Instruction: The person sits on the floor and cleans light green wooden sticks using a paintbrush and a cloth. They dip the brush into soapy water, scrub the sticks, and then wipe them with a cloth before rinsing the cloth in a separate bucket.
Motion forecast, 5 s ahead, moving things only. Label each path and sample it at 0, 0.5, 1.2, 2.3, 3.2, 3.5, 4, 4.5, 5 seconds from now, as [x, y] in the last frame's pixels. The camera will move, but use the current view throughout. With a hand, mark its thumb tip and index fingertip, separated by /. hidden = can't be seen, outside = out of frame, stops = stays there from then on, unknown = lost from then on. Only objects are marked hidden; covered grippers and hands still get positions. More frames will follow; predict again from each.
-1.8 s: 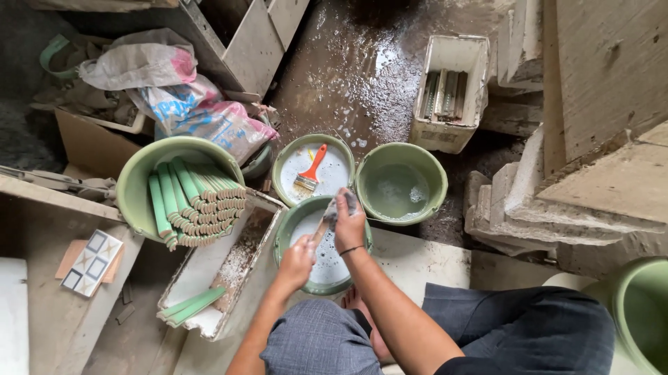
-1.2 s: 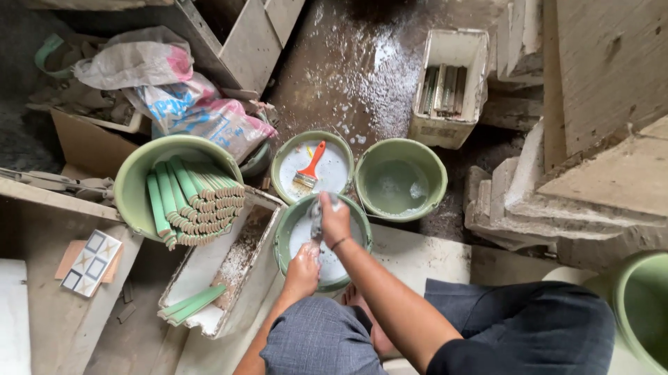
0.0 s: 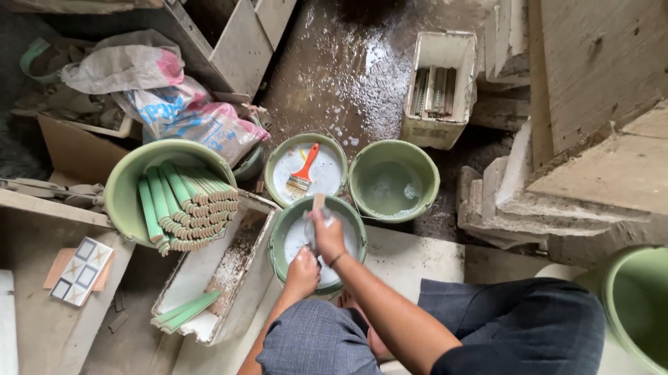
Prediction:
light green trim stick with tan back: [316, 229] [318, 227] [288, 204] [272, 206] [275, 214] [285, 222] [276, 227] [286, 227] [287, 227]
gray cloth: [316, 228] [317, 236] [308, 231] [311, 248] [337, 217] [324, 227] [314, 219] [319, 226] [324, 224]
left hand: [312, 255]/[317, 260] [317, 252]/[320, 256] [278, 177]/[293, 185] [260, 183]/[275, 192] [270, 206]/[271, 204] [279, 213]/[284, 214] [271, 218]/[275, 219] [272, 223]/[279, 224] [278, 220]/[283, 220]
right hand: [311, 209]/[306, 216] [316, 217]/[312, 223] [291, 225]/[299, 227] [292, 241]/[296, 243] [352, 197]/[340, 200] [328, 200]/[314, 204] [309, 200]/[309, 213] [320, 200]/[304, 201] [326, 195]/[319, 204]

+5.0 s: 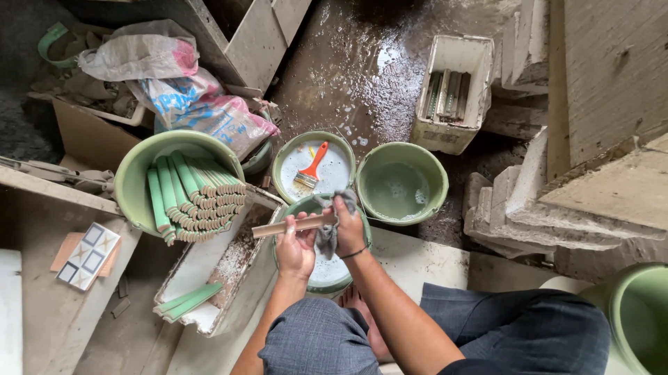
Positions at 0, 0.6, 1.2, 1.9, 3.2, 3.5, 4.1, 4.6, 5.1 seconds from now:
light green trim stick with tan back: [295, 225] [273, 214] [315, 227] [327, 232] [323, 164] [379, 150] [388, 173] [388, 178] hidden
left hand: [286, 217]/[292, 218] [269, 206]/[283, 221] [317, 233]/[311, 243] [324, 236]/[324, 248] [333, 161]/[333, 144] [392, 157]/[391, 152] [390, 174]/[389, 174] [393, 184]/[393, 182] [390, 189]/[394, 183]
right hand: [336, 195]/[329, 204] [334, 202]/[329, 197] [327, 199]/[320, 203] [341, 191]/[332, 205] [348, 203]/[348, 205] [407, 167]/[409, 169] [403, 158]/[399, 165] [416, 168]/[414, 169] [388, 157]/[380, 160]

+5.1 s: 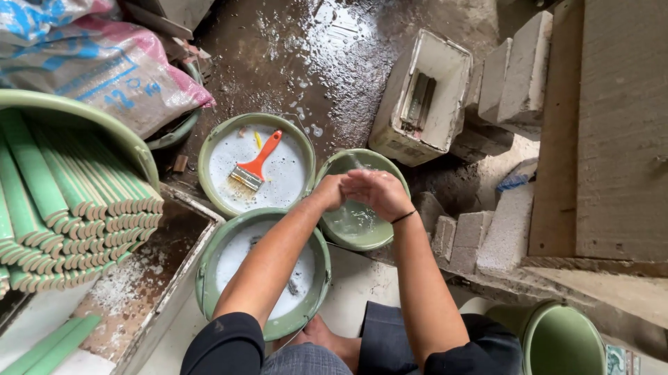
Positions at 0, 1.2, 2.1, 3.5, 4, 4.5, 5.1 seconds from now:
left hand: [348, 201]/[351, 193] [352, 197]/[352, 192] [340, 197]/[356, 192] [355, 193]/[351, 190] [349, 196]/[348, 184] [353, 188]/[348, 182] [347, 192]/[349, 179]
right hand: [361, 173]/[349, 173] [373, 174]/[372, 168] [362, 187]/[368, 187] [371, 172]/[366, 168] [363, 169]/[353, 176] [368, 190]/[372, 191] [373, 179]/[372, 178]

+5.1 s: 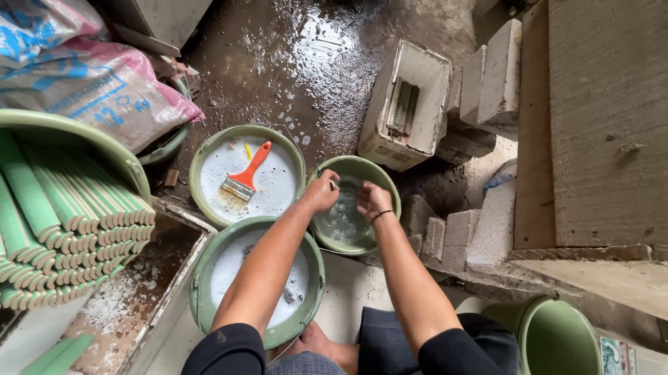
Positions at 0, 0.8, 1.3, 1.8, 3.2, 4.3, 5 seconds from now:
light green trim stick with tan back: [334, 186] [338, 188] [340, 190] [337, 183] [334, 190] [336, 189] [355, 165]
left hand: [337, 195]/[338, 183] [338, 193]/[343, 187] [333, 194]/[347, 188] [334, 189]/[343, 184] [340, 197]/[341, 191] [341, 196]/[341, 189] [363, 171]/[371, 158]
right hand: [362, 183]/[361, 182] [362, 192]/[364, 194] [360, 169]/[354, 167] [359, 170]/[347, 172] [351, 180]/[340, 179] [356, 189]/[348, 191] [369, 185]/[353, 188]

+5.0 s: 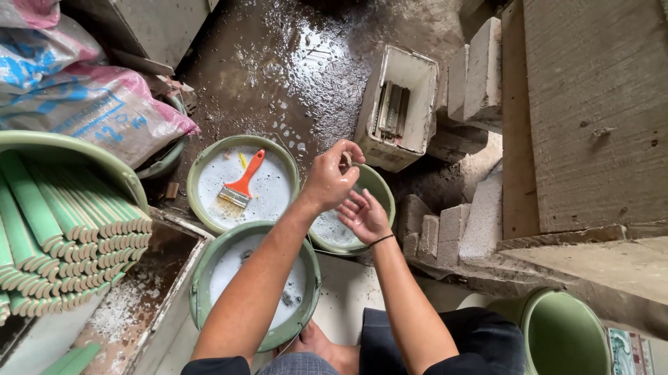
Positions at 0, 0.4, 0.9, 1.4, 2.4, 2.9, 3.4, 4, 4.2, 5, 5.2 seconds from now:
light green trim stick with tan back: [345, 167] [359, 185] [327, 188] [327, 195] [328, 209] [329, 195] [331, 182] [329, 186] [331, 191] [330, 182] [333, 188]
left hand: [354, 172]/[360, 159] [334, 190]/[332, 163] [322, 198]/[334, 193] [329, 202]/[334, 200] [345, 182]/[339, 188] [335, 199]/[343, 187] [329, 190]/[337, 167] [341, 186]/[340, 175] [333, 199]/[330, 169] [337, 196]/[341, 182] [336, 194]/[340, 173]
right hand: [365, 188]/[349, 192] [395, 179]/[399, 171] [350, 193]/[351, 194] [338, 178]/[330, 173] [360, 180]/[358, 177] [342, 182]/[333, 177] [347, 193]/[342, 195] [353, 200]/[357, 200] [348, 181]/[341, 185] [350, 175]/[336, 175] [358, 177]/[355, 176]

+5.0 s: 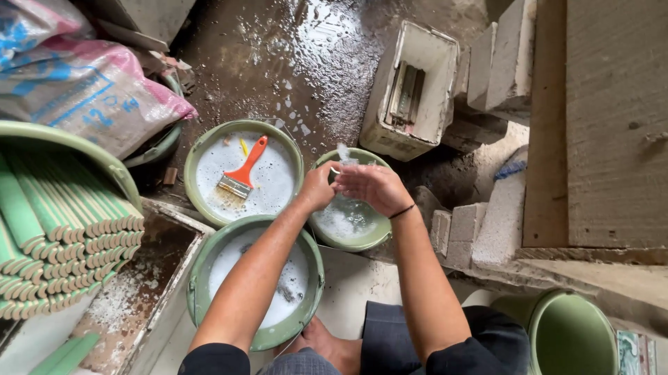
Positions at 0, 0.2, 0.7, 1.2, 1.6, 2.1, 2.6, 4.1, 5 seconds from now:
light green trim stick with tan back: [334, 174] [337, 180] [337, 184] [338, 187] [342, 181] [339, 182] [336, 183] [348, 207] [336, 245]
left hand: [341, 189]/[345, 174] [339, 187]/[344, 164] [338, 186]/[347, 178] [339, 189]/[343, 168] [346, 187]/[352, 168] [335, 192]/[350, 178] [331, 192]/[345, 174] [352, 211]/[354, 198] [338, 228]/[333, 233]
right hand: [355, 169]/[340, 168] [363, 168]/[360, 166] [352, 170]/[340, 166] [351, 181]/[343, 183] [372, 164]/[368, 162] [356, 175]/[341, 172] [349, 184]/[346, 188] [358, 220]/[355, 208] [346, 237]/[338, 225]

